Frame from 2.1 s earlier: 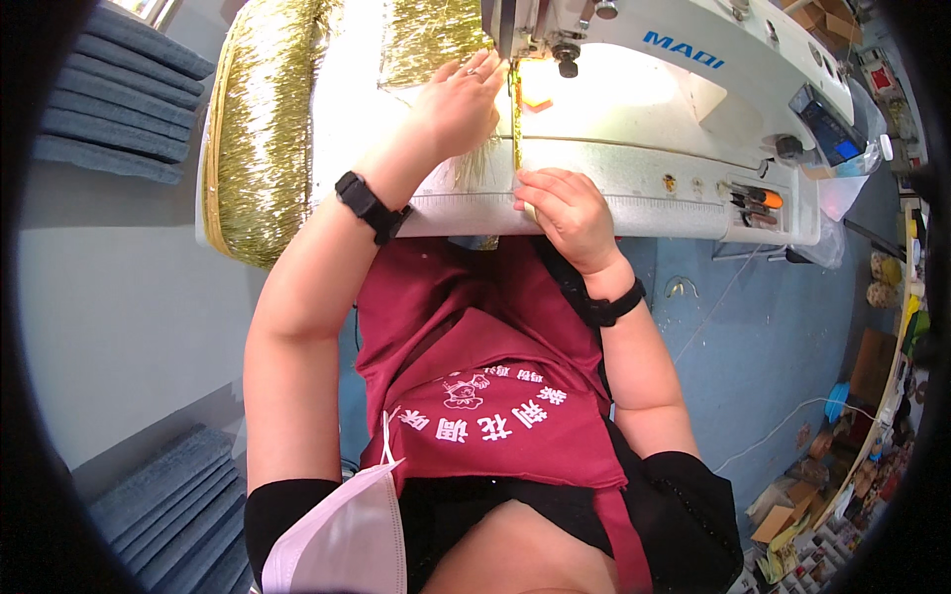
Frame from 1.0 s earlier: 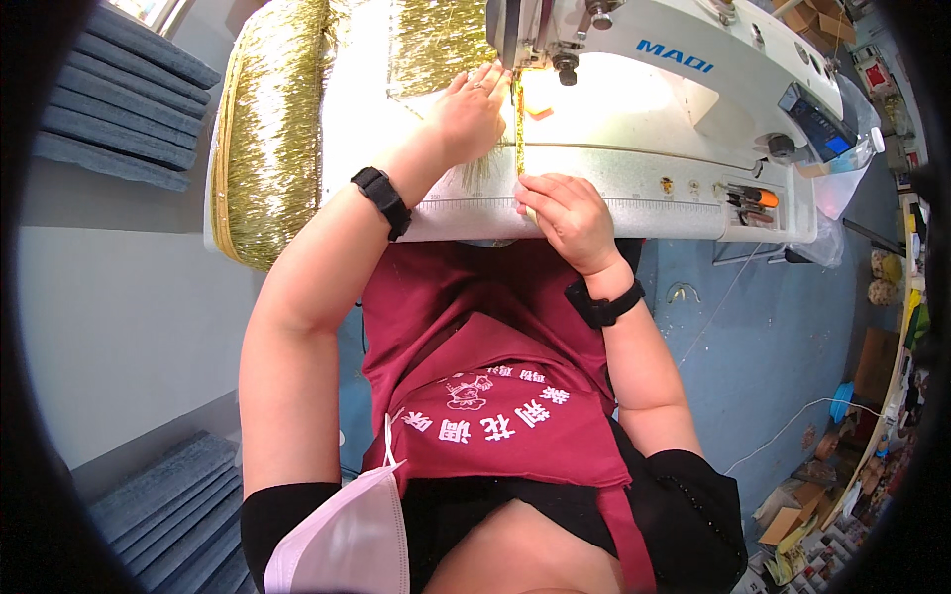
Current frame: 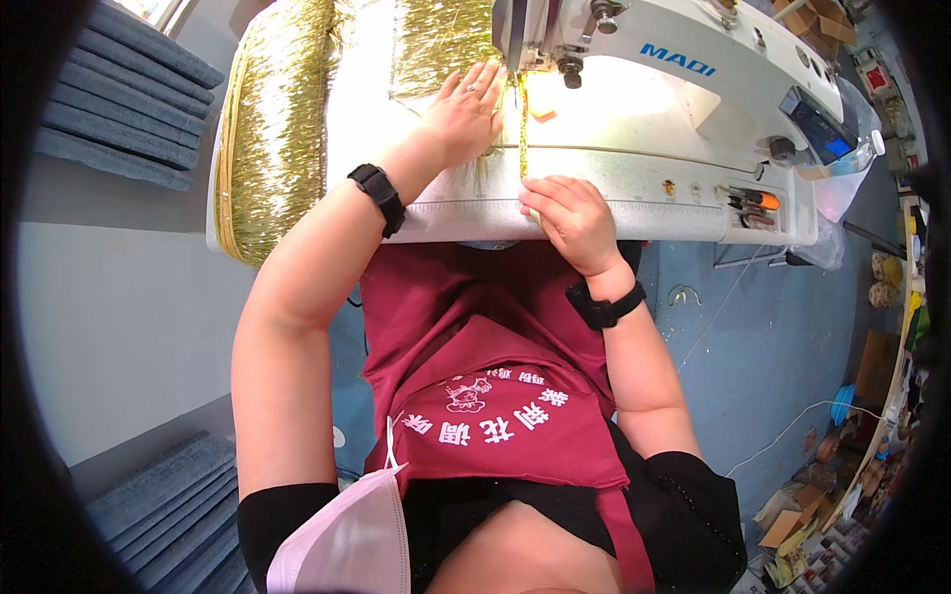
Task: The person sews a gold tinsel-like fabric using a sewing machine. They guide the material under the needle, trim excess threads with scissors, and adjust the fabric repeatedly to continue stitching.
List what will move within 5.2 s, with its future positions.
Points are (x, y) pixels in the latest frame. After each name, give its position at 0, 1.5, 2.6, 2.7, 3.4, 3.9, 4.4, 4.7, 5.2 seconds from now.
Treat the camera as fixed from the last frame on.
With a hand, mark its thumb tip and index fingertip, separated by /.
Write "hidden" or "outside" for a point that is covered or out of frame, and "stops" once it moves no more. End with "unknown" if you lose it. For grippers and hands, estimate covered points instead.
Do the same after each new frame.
gold tinsel fringe fabric: (444, 55) (414, 97) (409, 110) (407, 114) (420, 132) (435, 113) (428, 117) (423, 125) (431, 127)
narrow gold ribbon: (525, 146) (454, 237) (452, 261) (454, 260) (484, 256) (531, 259) (518, 258) (507, 261) (465, 233)
black thread snips: (749, 208) (749, 208) (749, 208) (749, 208) (749, 208) (749, 208) (739, 198) (689, 202) (503, 223)
left hand: (498, 114)/(496, 75) (433, 185)/(442, 179) (436, 210)/(434, 190) (435, 212)/(433, 190) (469, 248)/(481, 233) (463, 236)/(478, 226) (446, 221)/(445, 213) (437, 220)/(433, 209) (449, 220)/(441, 204)
right hand: (529, 211)/(527, 198) (507, 266)/(487, 251) (455, 202)/(453, 195) (460, 200)/(455, 198) (479, 209)/(471, 213) (626, 179)/(623, 172) (738, 207)/(740, 196) (754, 193)/(758, 186) (485, 226)/(505, 211)

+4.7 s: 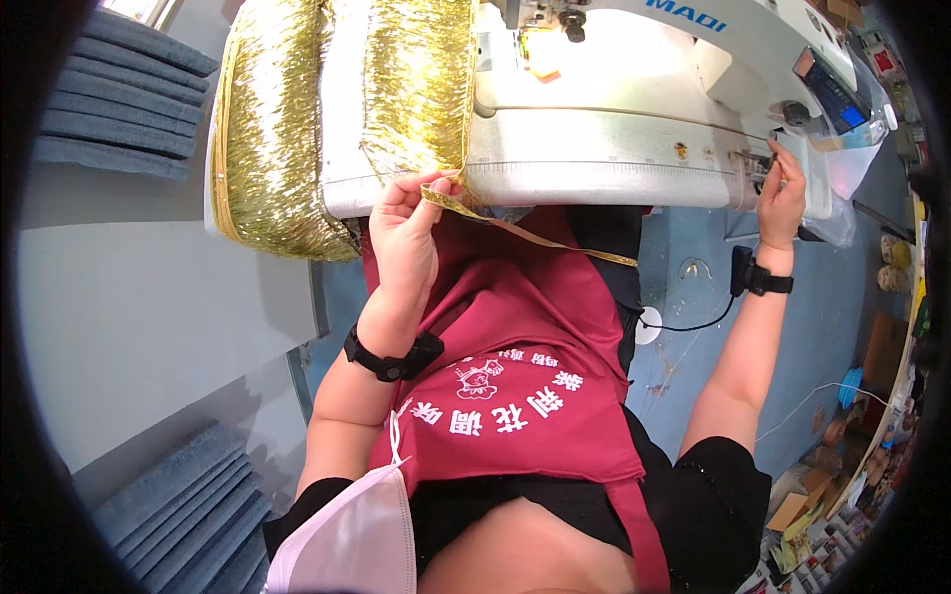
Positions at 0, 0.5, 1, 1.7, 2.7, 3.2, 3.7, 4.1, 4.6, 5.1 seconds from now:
gold tinsel fringe fabric: (419, 89) (427, 90) (434, 94) (438, 93) (439, 94) (447, 92) (455, 92) stops
narrow gold ribbon: (513, 229) (467, 199) (475, 206) (505, 222) (482, 212) (499, 210) (502, 222) (510, 227) (517, 237) (516, 241)
black thread snips: (709, 167) (506, 186) (519, 185) (554, 149) (529, 172) (527, 212) (532, 215) (535, 215) stops
left hand: (437, 187)/(433, 176) (450, 186)/(441, 170) (466, 197)/(454, 181) (455, 195)/(450, 182) (454, 197)/(445, 183) (484, 210)/(465, 203) (499, 222)/(476, 220) (509, 233)/(486, 231) (517, 235)/(502, 239) (518, 239)/(499, 241)
right hand: (769, 160)/(774, 154) (488, 191)/(509, 174) (492, 182)/(507, 179) (539, 153)/(537, 165) (500, 173)/(506, 170) (514, 218)/(519, 227) (514, 220)/(517, 241) (520, 217)/(521, 247) (526, 225)/(526, 259) (531, 226)/(522, 257)

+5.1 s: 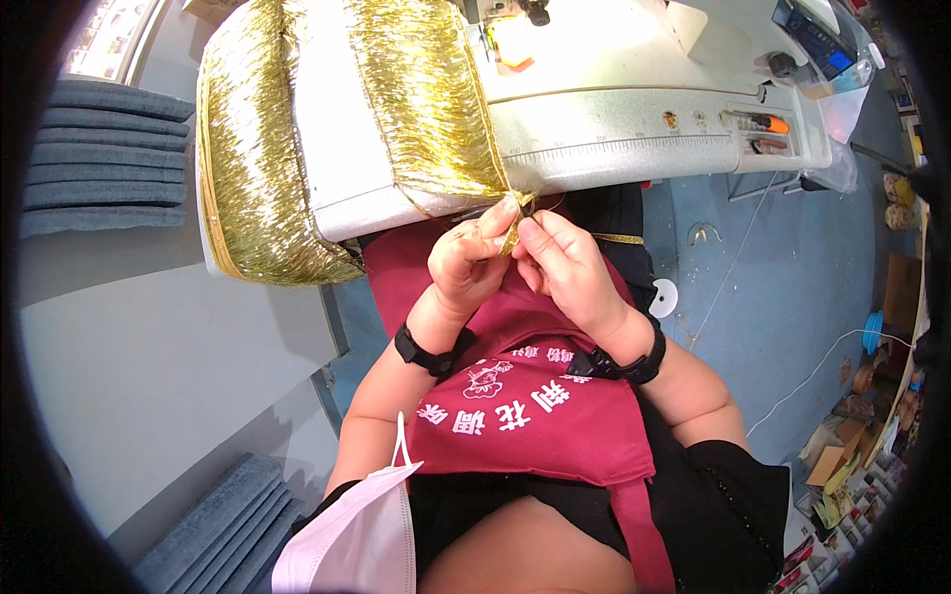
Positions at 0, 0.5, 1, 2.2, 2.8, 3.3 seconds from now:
gold tinsel fringe fabric: (426, 102) (427, 103) (428, 103) (418, 99) (417, 81) (404, 36)
narrow gold ribbon: (510, 239) (510, 239) (509, 241) (523, 222) (520, 219) (532, 207)
black thread snips: (528, 215) hidden hidden (680, 89) (707, 96) (707, 96)
left hand: (513, 235)/(492, 241) (514, 243)/(492, 243) (507, 238)/(489, 248) (465, 215)/(447, 222) (459, 197)/(480, 164) (471, 65)/(458, 37)
right hand: (521, 222)/(517, 255) (523, 220)/(518, 261) (523, 222)/(522, 261) (673, 89)/(677, 77) (496, 159)/(514, 153) (498, 147)/(492, 120)

